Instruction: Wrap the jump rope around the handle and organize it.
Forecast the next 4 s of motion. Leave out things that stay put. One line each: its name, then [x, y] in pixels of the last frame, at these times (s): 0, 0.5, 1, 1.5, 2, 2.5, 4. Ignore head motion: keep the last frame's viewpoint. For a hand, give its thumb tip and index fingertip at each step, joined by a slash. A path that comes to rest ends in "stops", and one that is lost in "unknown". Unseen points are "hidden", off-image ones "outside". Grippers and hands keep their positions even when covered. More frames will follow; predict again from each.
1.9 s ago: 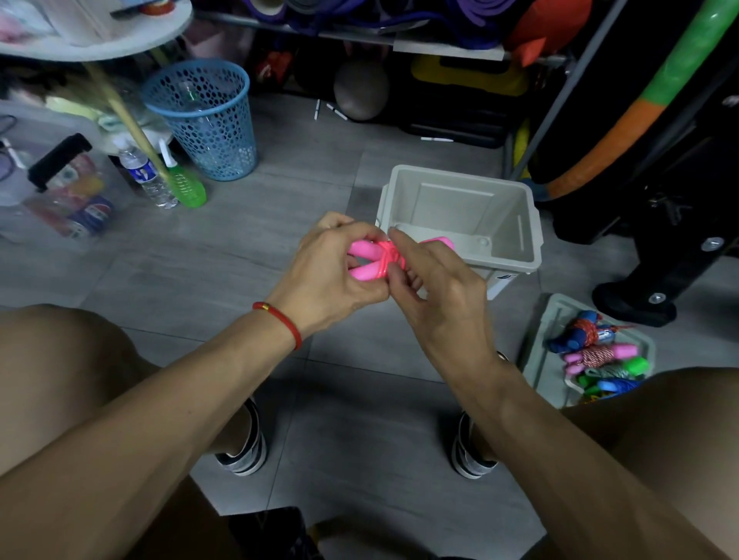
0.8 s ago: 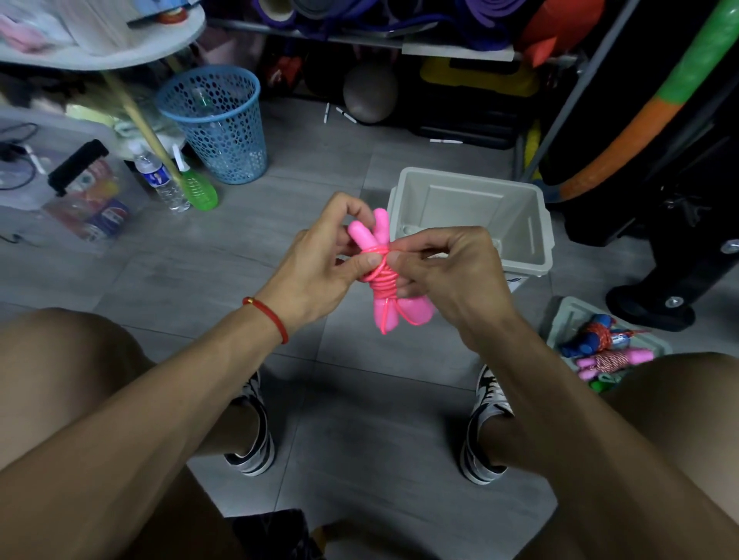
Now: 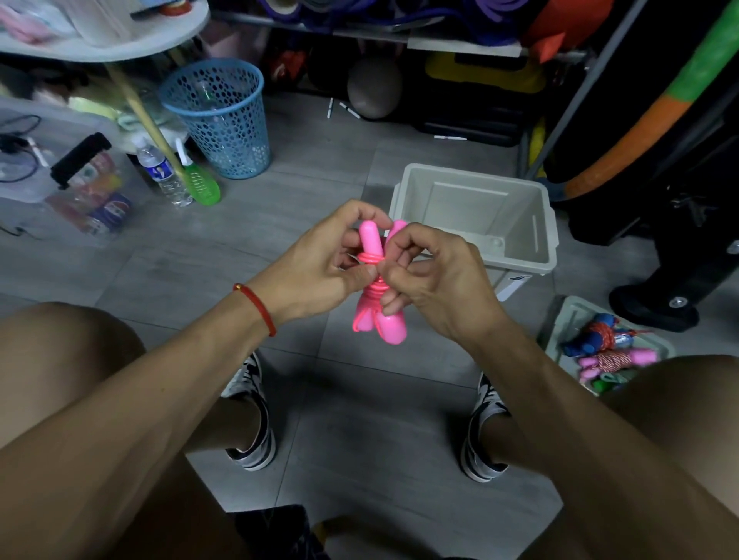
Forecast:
pink jump rope with neon pink cord: [378, 283] [385, 286] [385, 293] [380, 296] [383, 295] [392, 299] [392, 301]
left hand: [380, 271]/[389, 230] [405, 291]/[397, 233] [393, 279]/[389, 253] [387, 277]/[386, 256] [387, 273]/[390, 255] [396, 276]/[398, 259] [410, 283]/[405, 263]
right hand: [384, 269]/[390, 266] [399, 252]/[403, 260] [397, 256]/[400, 267] [391, 278]/[400, 271] [393, 271]/[406, 276] [406, 264]/[414, 278] [414, 270]/[418, 271]

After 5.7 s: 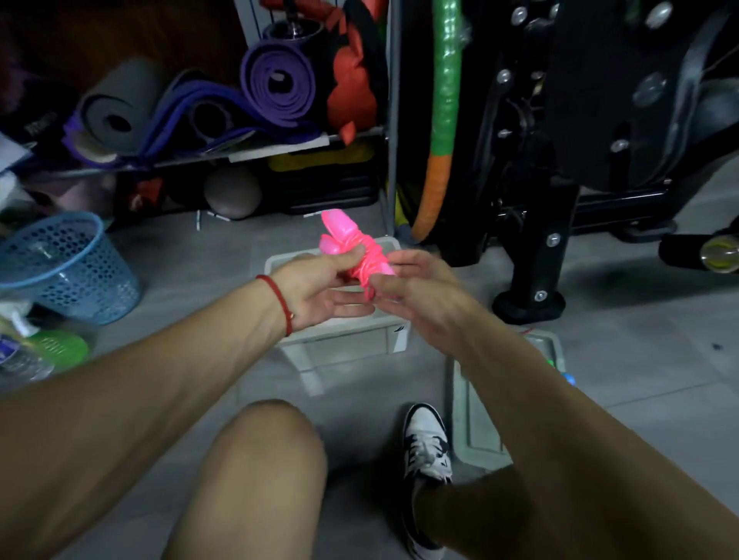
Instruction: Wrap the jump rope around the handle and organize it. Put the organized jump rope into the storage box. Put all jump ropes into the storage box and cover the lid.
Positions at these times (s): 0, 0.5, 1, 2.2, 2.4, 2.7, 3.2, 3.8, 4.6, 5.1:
pink jump rope with neon pink cord: [361, 254] [314, 296] [318, 330] stops
bunch of green, blue and orange jump ropes: [563, 374] hidden hidden [548, 413] [544, 413] [548, 432] [515, 379] [358, 317] [348, 324] [348, 324]
left hand: [365, 253]/[372, 266] [322, 290]/[318, 292] [329, 321]/[320, 331] [545, 402]/[534, 372] [543, 405]/[527, 371] [542, 422]/[529, 377] [512, 373]/[495, 346] [359, 311]/[338, 303] [475, 343]/[479, 328] [492, 366]/[475, 342]
right hand: [368, 282]/[379, 264] [354, 321]/[352, 316] [365, 342]/[364, 337] [541, 389]/[539, 398] [537, 384]/[552, 396] [541, 404]/[553, 419] [515, 355]/[530, 358] [351, 298]/[362, 302] [501, 335]/[500, 335] [503, 366]/[520, 381]

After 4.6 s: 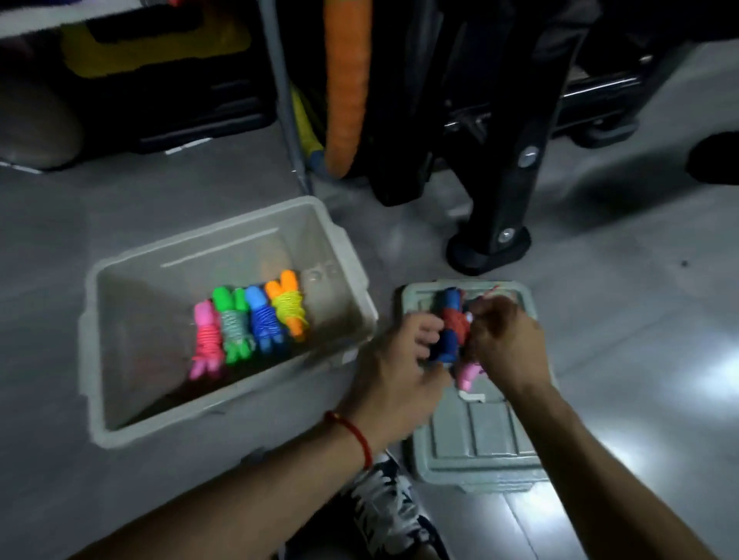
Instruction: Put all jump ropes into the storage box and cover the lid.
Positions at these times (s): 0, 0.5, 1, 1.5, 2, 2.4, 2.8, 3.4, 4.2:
dark blue jump rope with red cord: [453, 324] [453, 321] [428, 277] [252, 296] [265, 298] [254, 315] [254, 315] hidden hidden
pink jump rope with striped cord: [470, 364] [482, 347] [473, 284] [293, 274] [308, 301] [308, 301] [308, 301] hidden hidden
pale green storage box lid: [476, 387] [476, 387] [476, 387] [476, 387] [476, 387] [487, 384] [473, 356] [197, 315] [230, 302]
left hand: [444, 362]/[446, 328] [456, 343]/[430, 311] [457, 314]/[411, 277] [276, 304]/[254, 309] [295, 313]/[297, 299] [291, 383]/[294, 348] [312, 382]/[313, 314] [97, 404]/[89, 406] [107, 353]/[111, 358]
right hand: [474, 319]/[470, 318] [469, 340]/[489, 352] [466, 301]/[470, 273] [282, 276]/[306, 267] [405, 374]/[413, 358] [423, 417]/[425, 390] [516, 411]/[494, 375] [291, 370]/[246, 360] [338, 262]/[364, 263]

